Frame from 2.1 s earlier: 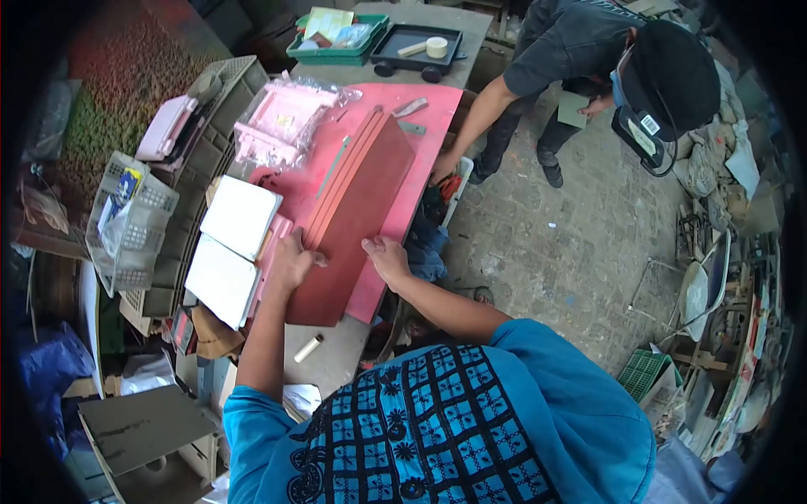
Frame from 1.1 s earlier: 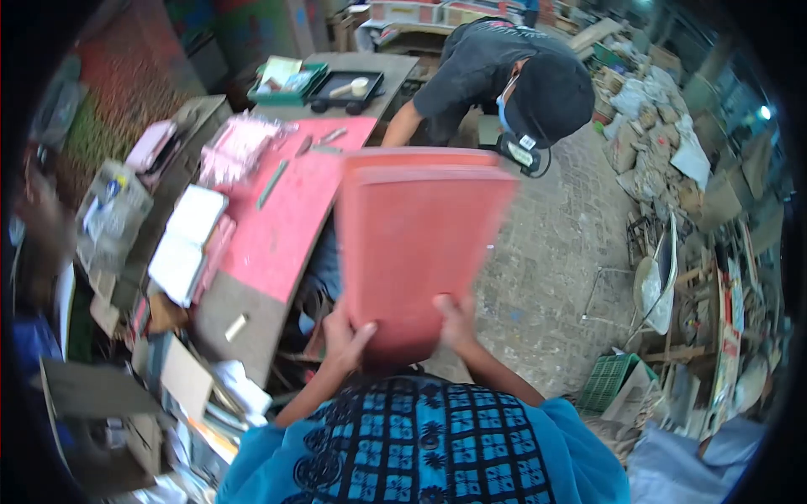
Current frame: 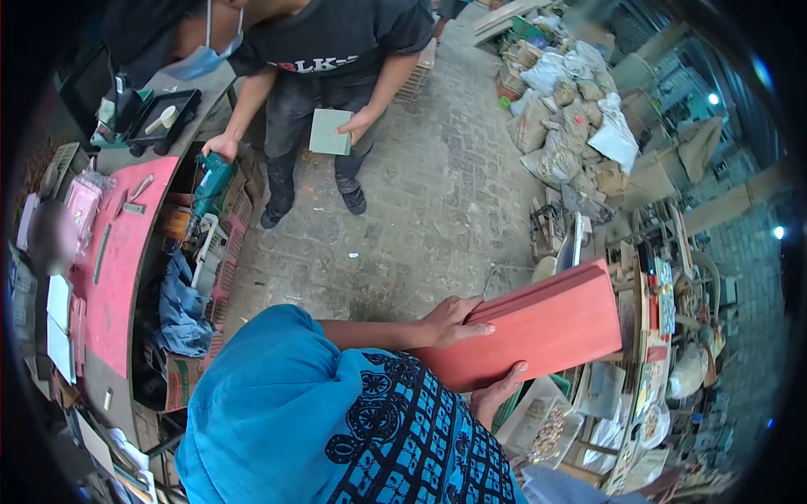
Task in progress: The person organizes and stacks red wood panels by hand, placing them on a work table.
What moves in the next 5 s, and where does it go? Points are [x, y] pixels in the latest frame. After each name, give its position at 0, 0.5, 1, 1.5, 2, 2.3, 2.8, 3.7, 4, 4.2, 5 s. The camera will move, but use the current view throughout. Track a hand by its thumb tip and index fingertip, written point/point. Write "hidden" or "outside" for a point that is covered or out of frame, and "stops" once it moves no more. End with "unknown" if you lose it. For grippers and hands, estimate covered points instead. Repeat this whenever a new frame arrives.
stack of red wood panels: [523, 330] [547, 192] [542, 125] [521, 77] [438, 29] [444, 18] [484, 8] [478, 10] [475, 11] [474, 7] outside
left hand: [491, 330]/[481, 314] [532, 195]/[514, 192] [527, 127]/[515, 126] [509, 76]/[505, 79] [427, 26]/[429, 33] [429, 17]/[433, 23] [478, 5]/[484, 11] [468, 18]/[466, 24] [465, 17]/[462, 22] [461, 15]/[459, 21] outside
right hand: [525, 363]/[522, 352] [565, 208]/[552, 209] [550, 145]/[544, 146] [532, 88]/[527, 89] [454, 32]/[448, 40] [456, 18]/[453, 25] [495, 7]/[491, 11] outside [494, 3]/outside outside outside

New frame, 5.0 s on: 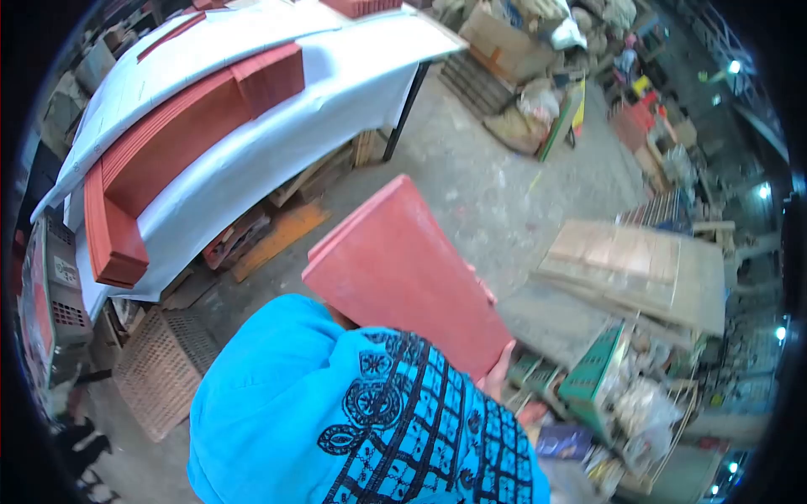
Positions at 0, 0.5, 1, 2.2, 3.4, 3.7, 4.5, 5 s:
stack of red wood panels: [406, 280] [502, 168] [528, 81] [452, 0] outside outside outside outside
left hand: [433, 218]/[435, 223] [473, 96]/[487, 99] [517, 38]/[510, 37] outside outside outside outside outside
right hand: [517, 341]/[495, 325] [573, 209]/[547, 204] [581, 117]/[561, 120] outside/[446, 8] outside outside outside outside

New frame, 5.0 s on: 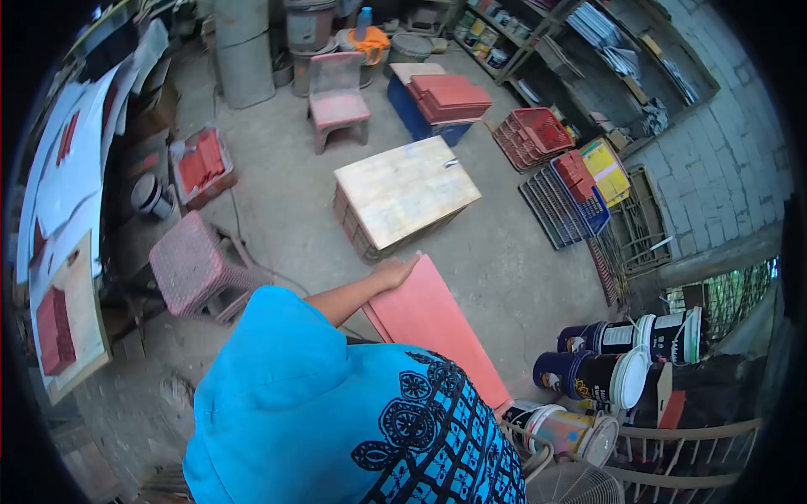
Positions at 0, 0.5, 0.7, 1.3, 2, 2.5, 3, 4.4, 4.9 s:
stack of red wood panels: [439, 330] [533, 279] [551, 256] [562, 177] [526, 107] [464, 80] [442, 77] stops
left hand: [422, 253]/[405, 272] [511, 220]/[493, 232] [530, 207]/[518, 220] [547, 141]/[535, 146] [496, 101]/[494, 107] [435, 71]/[435, 79] [415, 72]/[414, 78] [456, 89]/[450, 79] [501, 165]/[495, 171]
right hand: [526, 399]/[505, 396] [594, 315]/[575, 318] [605, 283]/[588, 286] [602, 196]/[590, 202] [555, 99]/[552, 107] [492, 73]/[489, 80] [467, 69]/[467, 75] [473, 85]/[467, 78] [548, 129]/[545, 129]

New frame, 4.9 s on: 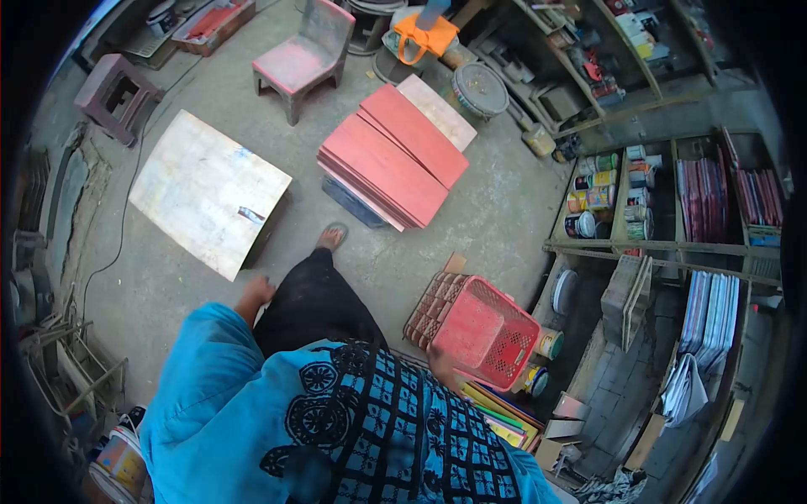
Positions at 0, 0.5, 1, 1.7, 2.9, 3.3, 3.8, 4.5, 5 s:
left hand: [274, 288]/[267, 284] [167, 309]/[187, 294] [49, 363]/[59, 338] unknown
right hand: [429, 349]/[432, 344] [283, 343]/[290, 324] [61, 378]/[69, 379] unknown

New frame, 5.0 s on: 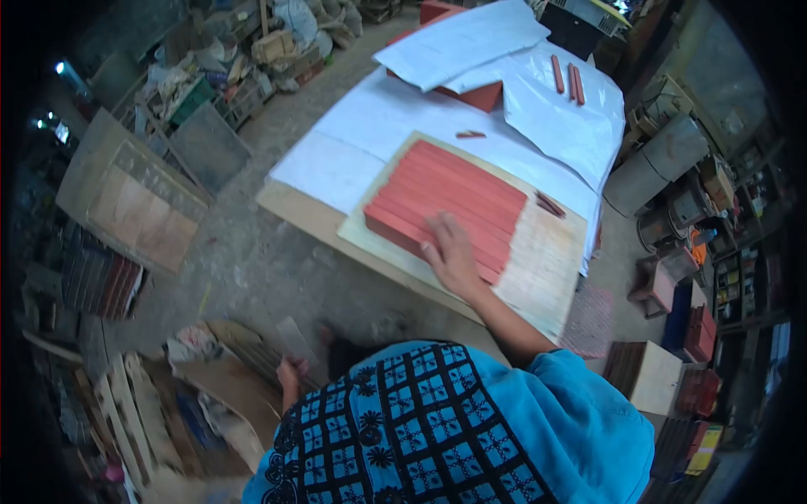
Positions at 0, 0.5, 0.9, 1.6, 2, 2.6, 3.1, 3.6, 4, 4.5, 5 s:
white cover sheet with printed grid: [460, 44] [460, 44] [460, 44] [460, 44] [460, 44] [460, 44] [474, 39] [521, 29] [531, 40] stops
left hand: [285, 352]/[296, 355] [221, 287]/[221, 286] [213, 262]/[213, 263] [220, 163]/[221, 166] [253, 134]/[254, 138] [275, 96]/[274, 98] [344, 56]/[343, 60] [381, 36]/[384, 39] [404, 9]/[410, 4] [414, 8]/[419, 0] [414, 10]/[420, 3]
right hand: [428, 245]/[436, 219] [442, 168]/[463, 158] [436, 158]/[464, 158] [264, 146]/[271, 132] [294, 117]/[303, 109] [373, 22]/[377, 13] [442, 25]/[447, 25] outside/[501, 1] [506, 2]/[512, 5] [490, 10]/[493, 13] [483, 13]/[486, 17]

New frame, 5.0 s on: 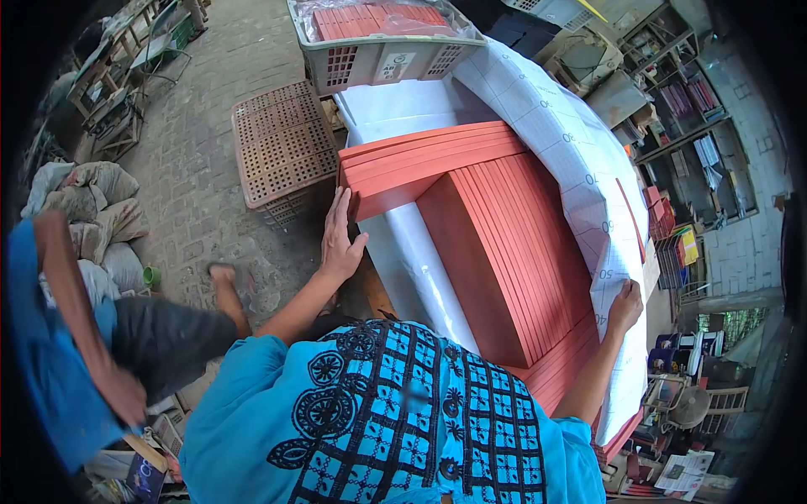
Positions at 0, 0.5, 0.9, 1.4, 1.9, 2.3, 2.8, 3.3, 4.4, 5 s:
stack of red wood panels: [422, 165] [422, 165] [422, 165] [419, 168] [419, 168] [429, 182] [431, 165] [408, 170] [391, 182] [378, 315]
white cover sheet with printed grid: [586, 189] [581, 207] [569, 212] [567, 227] stops
left hand: [364, 235]/[346, 191] [346, 219]/[325, 177] [337, 143]/[347, 133] [354, 154]/[363, 171] [358, 161]/[368, 188] [371, 172]/[386, 191] [377, 160]/[388, 192] [349, 160]/[364, 184] [360, 148]/[374, 174] [320, 276]/[344, 299]
right hand: [629, 281]/[628, 283] [606, 297]/[607, 297] [596, 304]/[600, 302] [402, 303]/[417, 292] [337, 319]/[344, 312] [367, 229]/[394, 230] [368, 138]/[421, 151] [366, 132]/[421, 142] [383, 134]/[438, 142] [320, 363]/[398, 394]

